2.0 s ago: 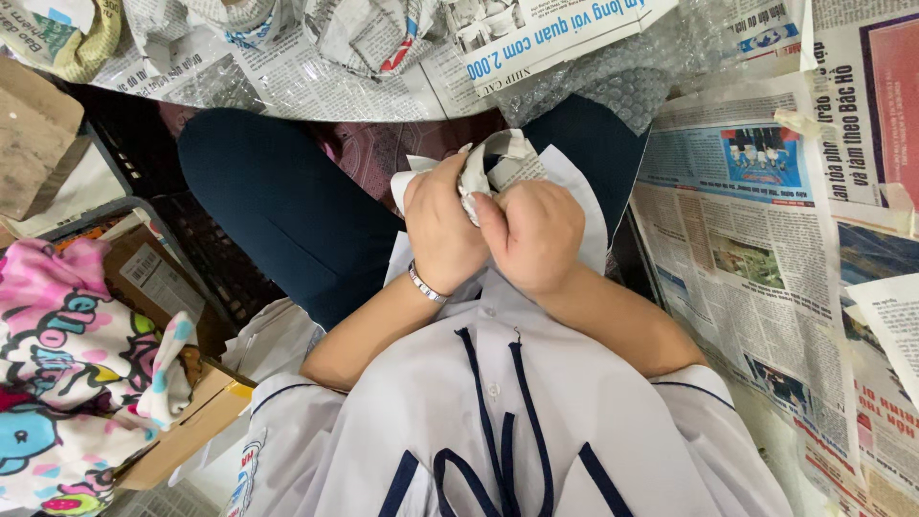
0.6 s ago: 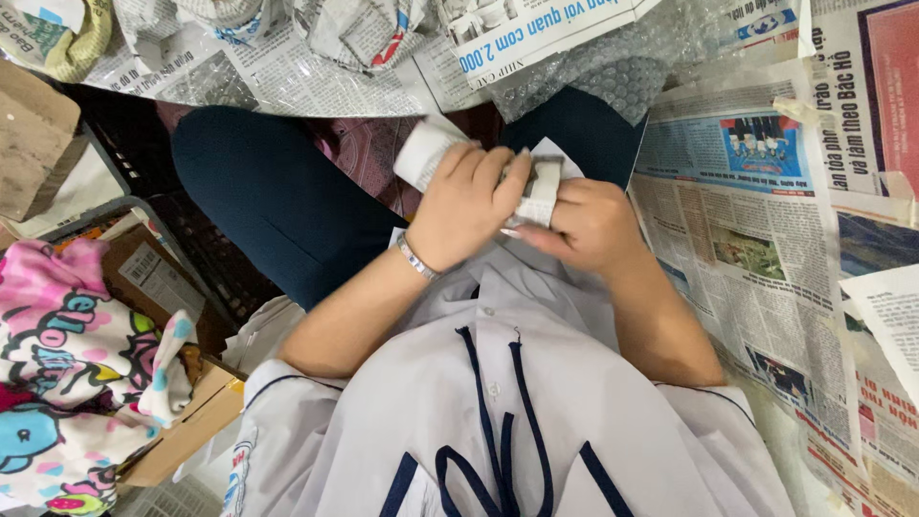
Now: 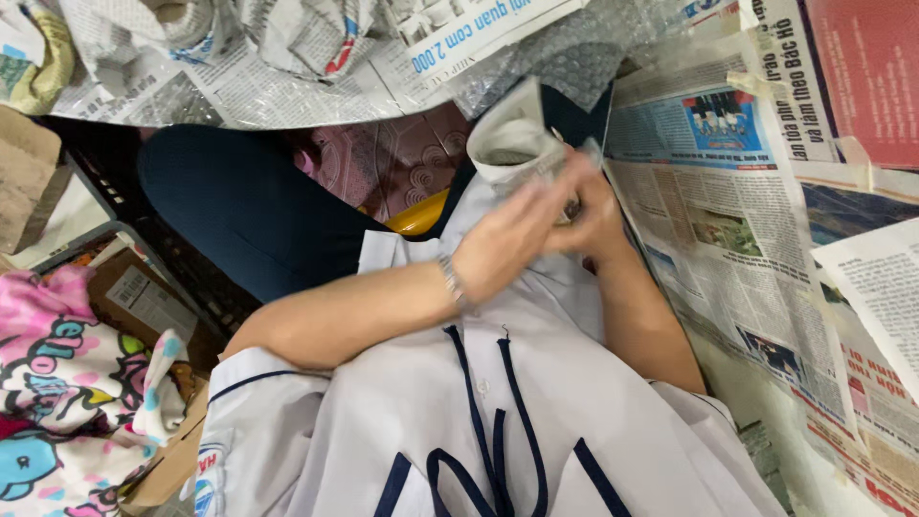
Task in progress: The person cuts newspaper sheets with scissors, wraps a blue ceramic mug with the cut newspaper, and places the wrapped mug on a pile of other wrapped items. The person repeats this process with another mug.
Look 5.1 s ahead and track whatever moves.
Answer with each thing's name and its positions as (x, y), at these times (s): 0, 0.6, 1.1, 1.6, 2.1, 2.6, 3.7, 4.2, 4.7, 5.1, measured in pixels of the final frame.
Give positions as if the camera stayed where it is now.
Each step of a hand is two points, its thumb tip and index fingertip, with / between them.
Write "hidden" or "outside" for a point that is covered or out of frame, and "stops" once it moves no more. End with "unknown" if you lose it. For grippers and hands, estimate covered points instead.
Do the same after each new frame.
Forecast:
newspaper-wrapped blue mug: (528, 158) (559, 229) (555, 224) (557, 217) (542, 214) (539, 213) (534, 210) (547, 189) (529, 211) (529, 211)
left hand: (541, 226)/(585, 203) (567, 241)/(546, 166) (560, 229)/(549, 182) (558, 229)/(547, 182) (557, 230)/(545, 172) (556, 237)/(548, 188) (542, 221)/(539, 190) (541, 217)/(543, 189) (547, 235)/(549, 177) (527, 253)/(515, 152)
right hand: (528, 223)/(552, 146) (517, 211)/(547, 167) (554, 234)/(562, 187) (554, 226)/(556, 213) (552, 233)/(545, 213) (540, 210)/(549, 199) (485, 266)/(475, 239) (501, 223)/(501, 196) (503, 228)/(505, 191) (507, 239)/(518, 195)

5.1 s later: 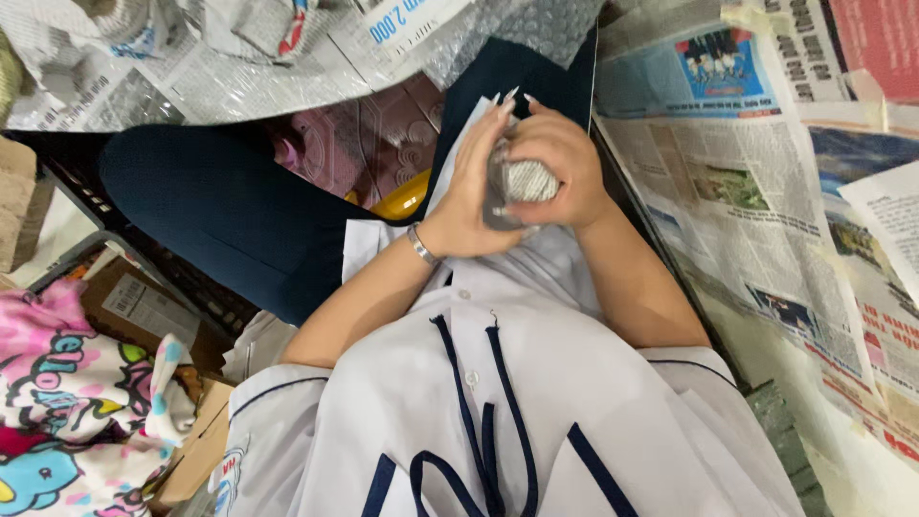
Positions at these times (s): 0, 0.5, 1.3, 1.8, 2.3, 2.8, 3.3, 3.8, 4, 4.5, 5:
newspaper-wrapped blue mug: (526, 178) (533, 192) (528, 159) (525, 132) (478, 140) (516, 95) (474, 114) (420, 116) (367, 107) (289, 126) (273, 148)
left hand: (528, 223)/(503, 115) (553, 195)/(572, 171) (538, 183)/(574, 137) (522, 234)/(467, 120) (523, 178)/(476, 145) (504, 195)/(471, 151) (477, 163)/(481, 153) (447, 169)/(448, 153) (398, 165)/(399, 141) (323, 180)/(336, 150) (311, 173)/(326, 153)
right hand: (505, 210)/(512, 161) (512, 198)/(504, 148) (494, 188)/(489, 138) (548, 121)/(508, 83) (530, 98)/(478, 86) (581, 75)/(550, 37) (532, 91)/(486, 73) (521, 77)/(432, 54) (461, 75)/(394, 42) (387, 134)/(373, 11) (363, 131)/(309, 135)

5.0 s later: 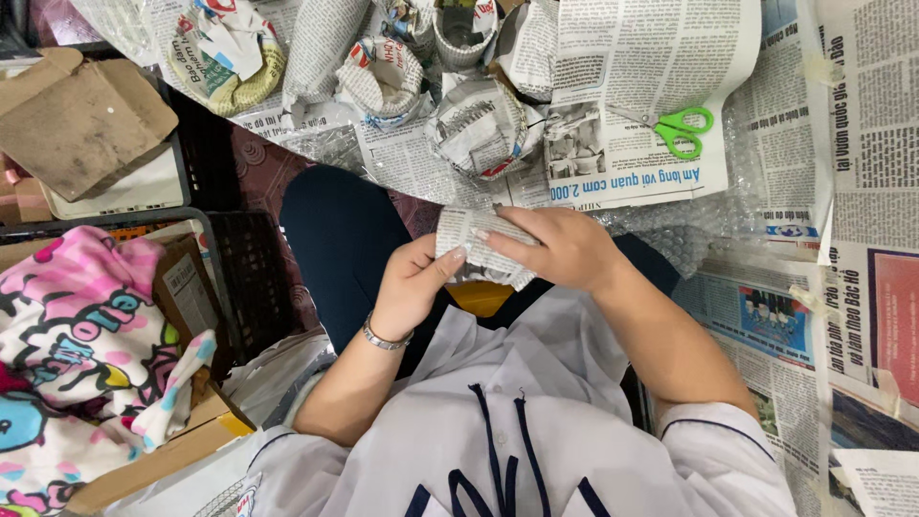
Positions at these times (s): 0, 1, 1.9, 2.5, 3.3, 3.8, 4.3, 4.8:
newspaper-wrapped blue mug: (485, 244) (373, 54) (388, 78) stops
left hand: (459, 255)/(472, 246) (399, 99)/(390, 95) (406, 123)/(374, 73) (343, 89)/(322, 37) (329, 55)/(315, 37) (282, 98)/(272, 24) (320, 76)/(314, 19) (339, 80)/(331, 17)
right hand: (514, 248)/(483, 235) (406, 126)/(416, 30) (566, 191)/(582, 143) (558, 210)/(562, 179) (354, 125)/(356, 20) (367, 108)/(341, 75) (362, 105)/(347, 68) (418, 139)/(411, 68)

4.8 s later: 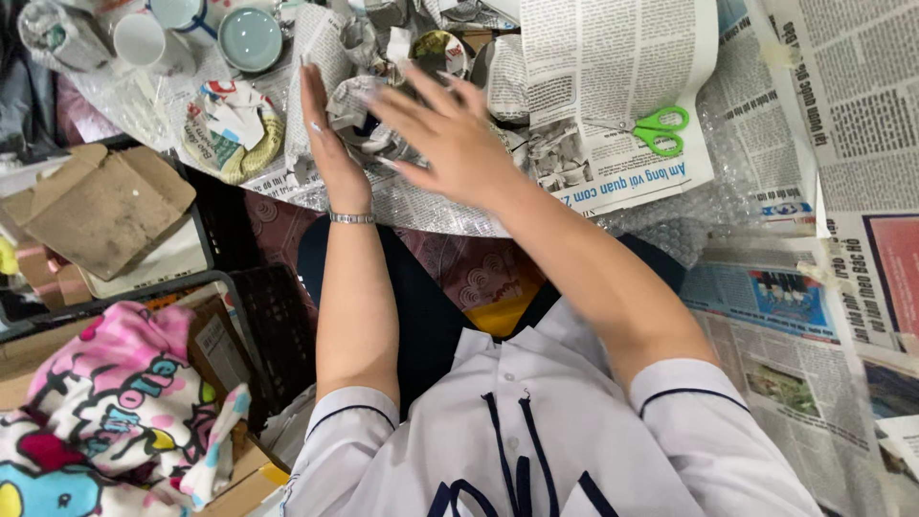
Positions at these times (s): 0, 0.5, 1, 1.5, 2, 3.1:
newspaper sheet with blue headline: (620, 89) (613, 103) (739, 120) (537, 259) (594, 213) (595, 244)
left hand: (315, 127)/(302, 69) (343, 124)/(314, 73) (450, 204)/(447, 172) (494, 258)/(478, 179) (456, 223)/(462, 223) (177, 84)/(141, 76)
right hand: (398, 170)/(382, 106) (585, 211)/(579, 167) (804, 176)/(787, 157) (638, 274)/(626, 264) (697, 198)/(699, 187) (697, 235)/(695, 231)

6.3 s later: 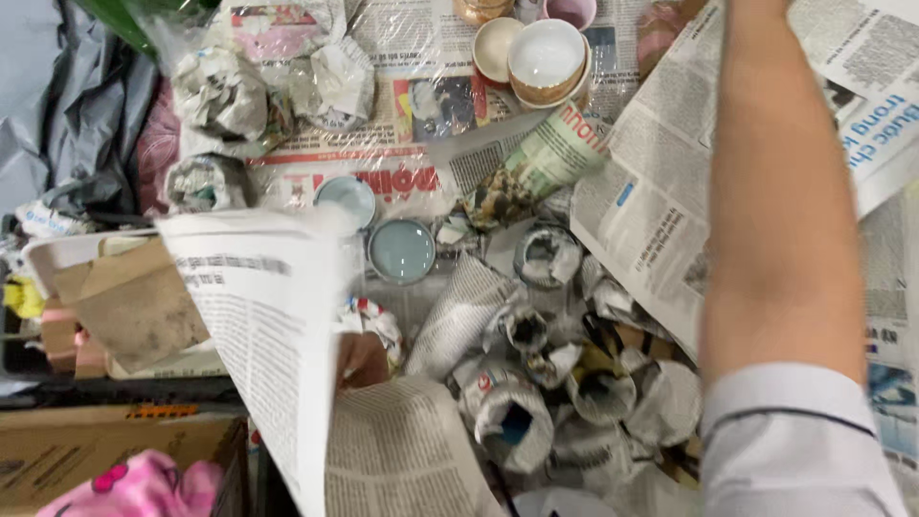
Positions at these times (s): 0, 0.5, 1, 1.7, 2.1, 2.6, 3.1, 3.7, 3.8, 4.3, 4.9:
newspaper sheet with blue headline: (323, 388) outside outside outside outside outside outside outside outside outside outside
left hand: (307, 398)/(318, 383) (455, 427)/(488, 399) outside outside outside outside outside outside outside outside outside

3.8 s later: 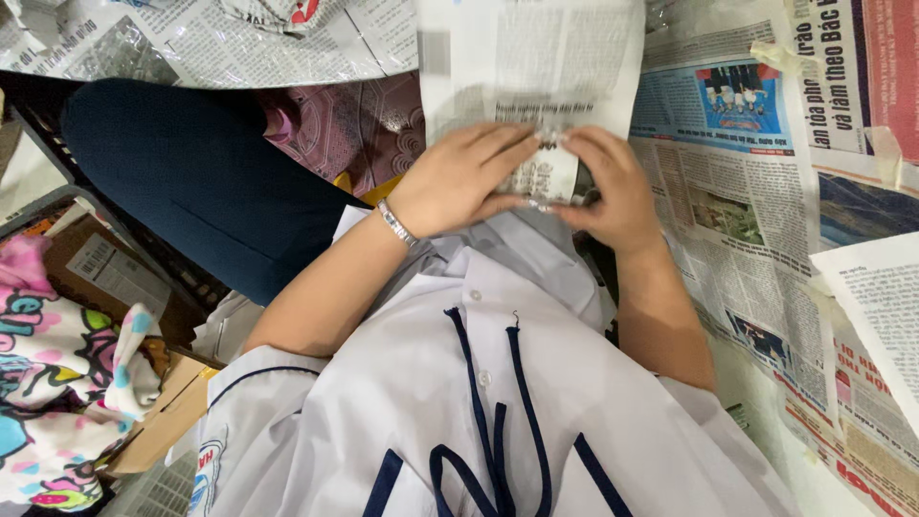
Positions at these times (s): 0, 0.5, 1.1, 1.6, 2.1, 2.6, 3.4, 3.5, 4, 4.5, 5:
newspaper sheet with blue headline: (531, 79) (536, 101) (532, 100) (534, 145) (527, 154) (533, 146) (507, 166) (510, 169) (508, 200) (396, 166) (413, 173)
white mug with black calligraphy: (540, 168) (532, 179) hidden hidden hidden hidden hidden hidden hidden (442, 194) (449, 193)
left hand: (521, 205)/(536, 138) (521, 229)/(534, 200) (518, 196)/(531, 114) (523, 218)/(527, 140) (510, 220)/(519, 157) (505, 182)/(515, 105) (515, 162)/(536, 132) (516, 164)/(535, 137) (488, 182)/(497, 157) (472, 250)/(467, 183) (462, 257)/(435, 175)
right hand: (545, 208)/(567, 140) (549, 199)/(564, 150) (555, 199)/(590, 129) (547, 229)/(546, 151) (541, 217)/(547, 145) (538, 194)/(541, 141) (536, 188)/(555, 146) (542, 186)/(550, 159) (553, 165)/(536, 179) (513, 238)/(515, 216) (452, 259)/(469, 232)

